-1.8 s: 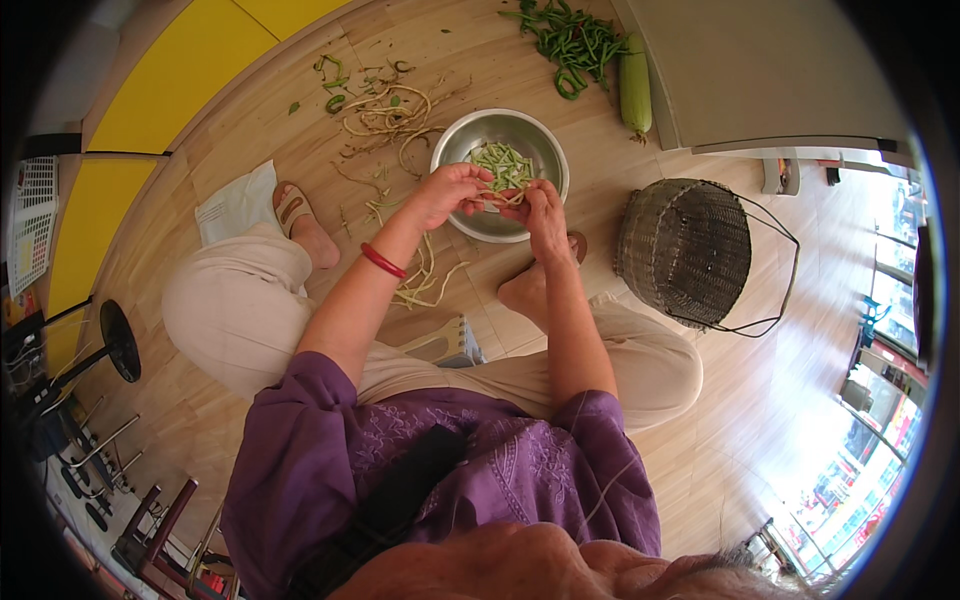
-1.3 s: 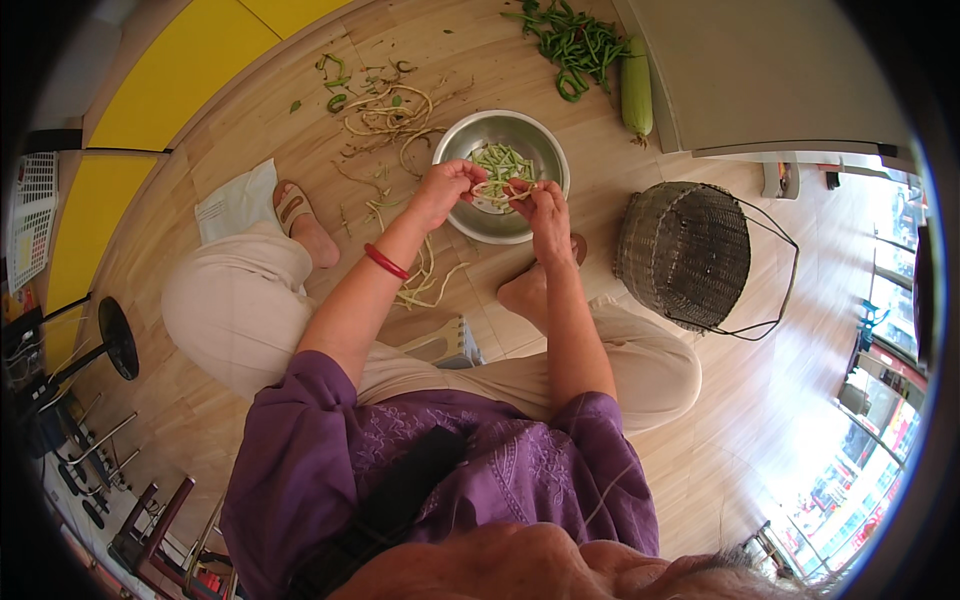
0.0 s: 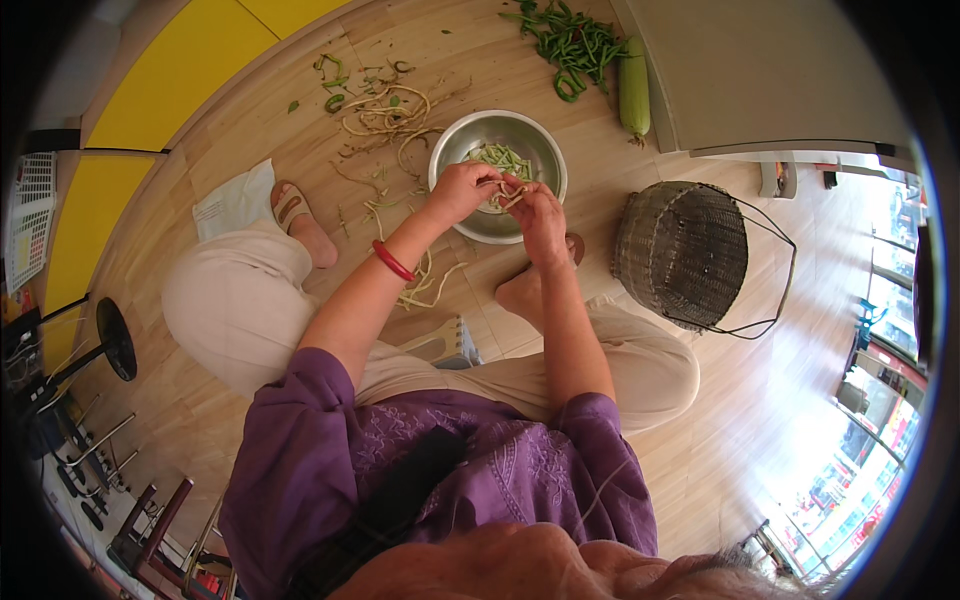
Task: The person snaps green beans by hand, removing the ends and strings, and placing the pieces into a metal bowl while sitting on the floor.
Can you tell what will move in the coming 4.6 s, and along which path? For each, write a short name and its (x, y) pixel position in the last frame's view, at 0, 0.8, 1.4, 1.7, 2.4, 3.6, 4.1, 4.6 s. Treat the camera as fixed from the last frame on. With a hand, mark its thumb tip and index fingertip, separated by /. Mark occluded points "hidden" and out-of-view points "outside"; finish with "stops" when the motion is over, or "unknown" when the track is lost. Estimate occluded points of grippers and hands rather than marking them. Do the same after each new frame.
pale long bean pod: (509, 195) (511, 196) (496, 222) (501, 220) (501, 201) hidden hidden hidden
pale long bean pod with reddish streaks: hidden hidden hidden hidden hidden (357, 122) (425, 168) (428, 189)
left hand: (499, 185)/(502, 174) (502, 185)/(503, 177) (498, 195)/(505, 192) (503, 194)/(505, 192) (490, 197)/(497, 184) (352, 133)/(355, 135) (414, 199)/(415, 194) (416, 185)/(429, 185)
right hand: (531, 192)/(524, 190) (535, 191)/(527, 189) (524, 192)/(518, 195) (523, 192)/(519, 195) (511, 184)/(511, 186) (423, 235)/(421, 229) (434, 168)/(428, 170) (444, 202)/(438, 201)

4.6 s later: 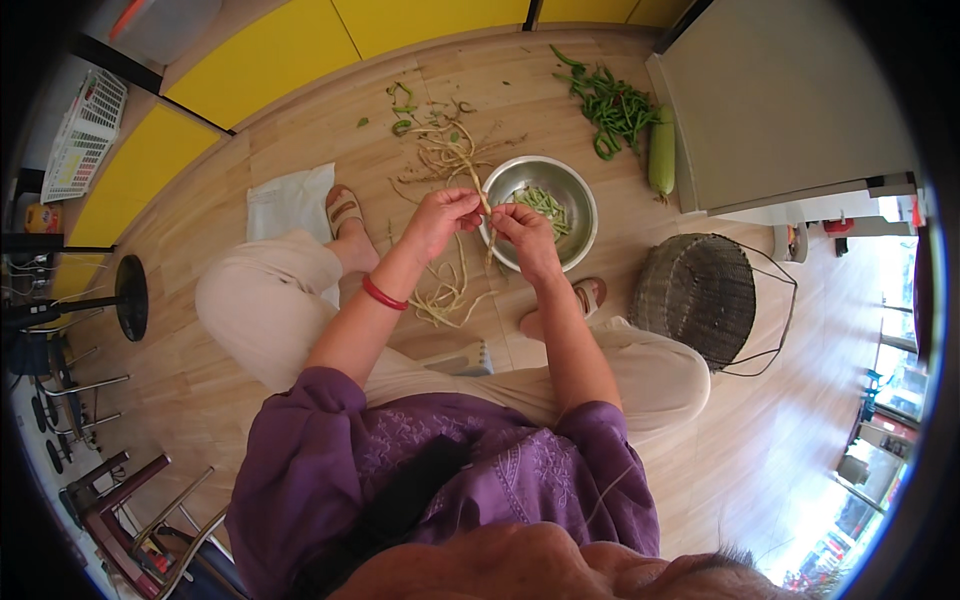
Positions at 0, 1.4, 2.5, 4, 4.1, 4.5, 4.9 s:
pale long bean pod with reddish streaks: (485, 202) (504, 209) (525, 202) (544, 204) (544, 204) (538, 206) (536, 207)
left hand: (475, 198)/(485, 201) (500, 220)/(501, 221) (485, 186)/(497, 189) (524, 192)/(525, 198) stops
right hand: (497, 215)/(492, 214) (509, 221)/(504, 227) (560, 221)/(558, 216) (576, 210)/(566, 215) (576, 210)/(566, 216) (563, 213)/(553, 208) (552, 214)/(548, 211)

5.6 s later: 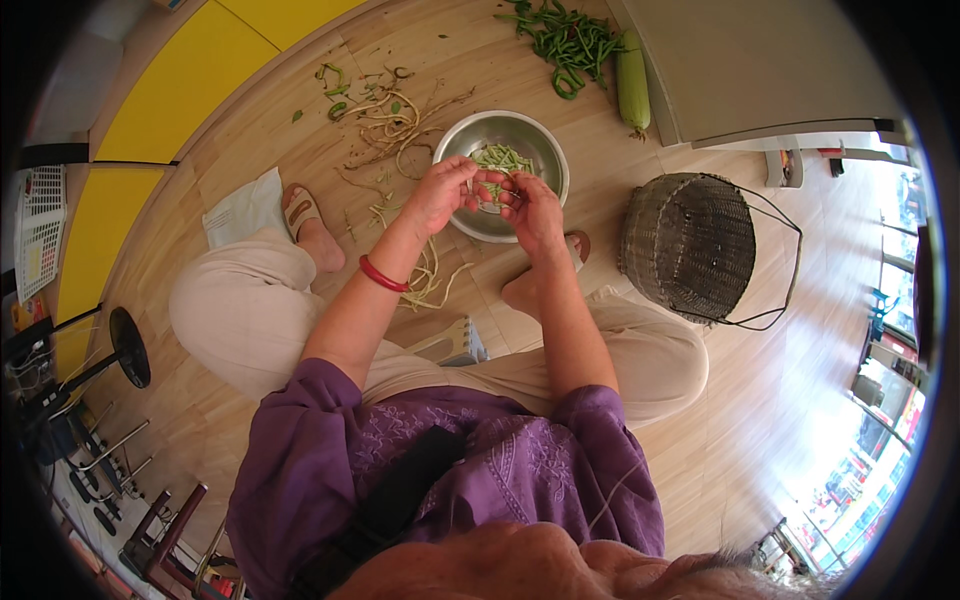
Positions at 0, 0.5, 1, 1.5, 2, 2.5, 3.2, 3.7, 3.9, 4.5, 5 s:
pale long bean pod with reddish streaks: (492, 174) (490, 174) (487, 181) (478, 180) (486, 177) (496, 189) (518, 188) (512, 205) (495, 206) (495, 199) (511, 193)
left hand: (474, 163)/(479, 171) (479, 171)/(464, 163) (480, 174)/(468, 165) (471, 158)/(483, 153) (474, 191)/(484, 147) (484, 181)/(489, 184) (498, 199)/(509, 194) (503, 200)/(507, 203) (495, 189)/(499, 191) (488, 183)/(492, 184) (493, 195)/(499, 193)
right hand: (524, 176)/(515, 175) (505, 179)/(504, 174) (501, 176)/(492, 179) (494, 193)/(485, 194) (484, 185)/(481, 187) (504, 177)/(507, 189) (533, 169)/(531, 174) (541, 171)/(534, 173) (514, 176)/(509, 179) (503, 178)/(496, 185) (516, 169)/(515, 176)

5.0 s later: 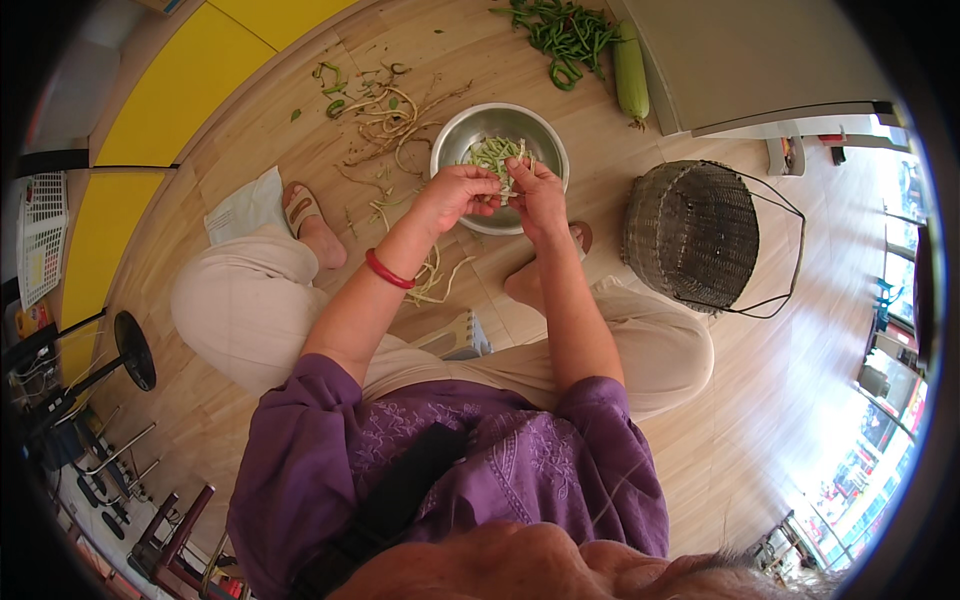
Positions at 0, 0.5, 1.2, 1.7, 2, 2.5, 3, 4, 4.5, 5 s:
pale long bean pod with reddish streaks: (509, 183) (511, 179) (500, 162) (494, 165) (490, 170) (492, 172) (495, 169) (502, 182) (492, 168) (491, 170)
left hand: (491, 186)/(497, 184) (497, 180)/(500, 185) (460, 149)/(467, 152) (437, 144)/(454, 151) (433, 141)/(447, 147) (462, 143)/(468, 149) (482, 161)/(482, 150) (497, 177)/(498, 182) (466, 146)/(471, 150) (473, 148)/(478, 153)
right hand: (513, 159)/(513, 166) (525, 158)/(521, 163) (533, 163)/(527, 163) (548, 168)/(547, 168) (541, 167)/(542, 172) (493, 177)/(493, 179) (499, 175)/(497, 176) (508, 166)/(501, 172) (502, 177)/(502, 180) (498, 181)/(498, 185)

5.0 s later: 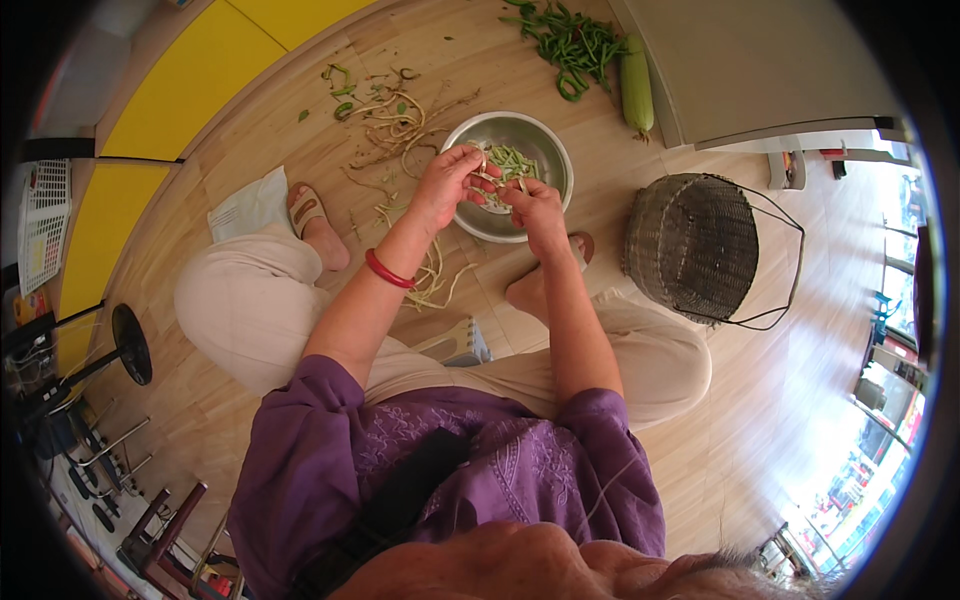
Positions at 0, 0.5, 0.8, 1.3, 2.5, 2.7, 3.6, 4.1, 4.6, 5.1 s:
pale yellow-green long bean pod: hidden hidden hidden hidden (424, 139) (413, 137) (473, 177) (476, 180) (480, 193) (477, 197)
left hand: (481, 155)/(486, 161) (499, 200)/(499, 199) (490, 192)/(497, 190) (497, 191)/(505, 187) (411, 157)/(406, 157) (405, 161)/(401, 160) (458, 198)/(459, 194) (456, 202)/(454, 198) (462, 207)/(464, 210) (471, 203)/(472, 212)
right hand: (504, 189)/(504, 193) (505, 185)/(501, 201) (512, 183)/(503, 196) (524, 180)/(517, 194) (442, 258)/(439, 248) (436, 232)/(436, 231) (471, 194)/(467, 195) (470, 200)/(467, 207) (475, 206)/(475, 214) (480, 207)/(478, 213)

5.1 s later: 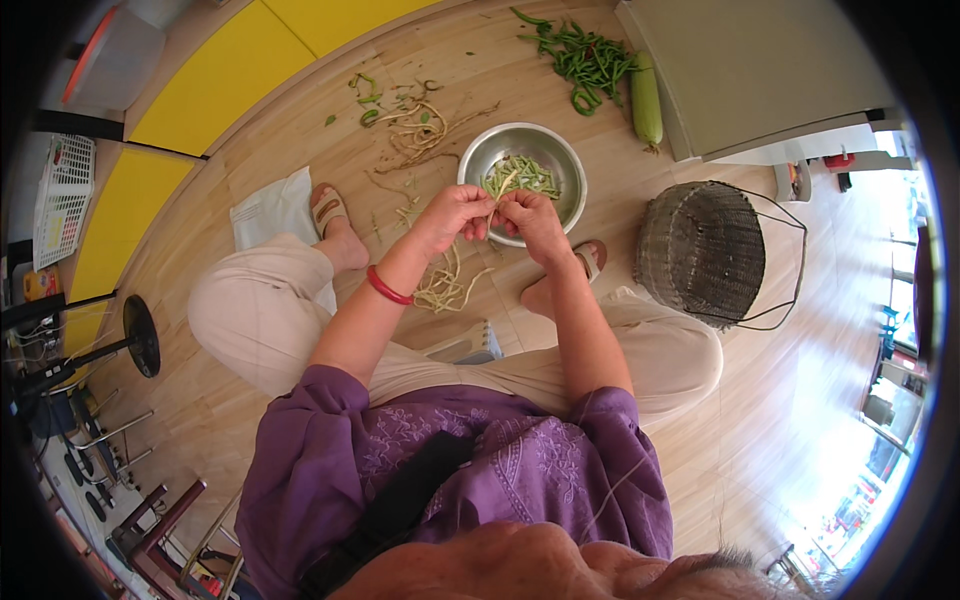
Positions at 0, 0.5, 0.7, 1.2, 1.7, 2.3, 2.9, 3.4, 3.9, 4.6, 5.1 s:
pale yellow-green long bean pod: (498, 195) (500, 204) (499, 206) (501, 210) (505, 204) (513, 190) (511, 197) (509, 213) (515, 198) (534, 186) (515, 200)
left hand: (492, 200)/(493, 210) (492, 193)/(498, 203) (492, 192)/(497, 199) (498, 194)/(500, 198) (490, 188)/(501, 188) (510, 189)/(514, 188) (508, 197)/(506, 194) (506, 188)/(513, 193) (496, 182)/(504, 181) (509, 191)/(519, 183) (508, 201)/(512, 206)
right hand: (500, 204)/(499, 211) (510, 196)/(508, 201) (502, 198)/(501, 205) (504, 198)/(500, 207) (513, 198)/(508, 203) (523, 191)/(518, 194) (519, 196)/(518, 197) (521, 197)/(515, 198) (542, 191)/(536, 189) (560, 185)/(554, 181) (546, 184)/(537, 184)

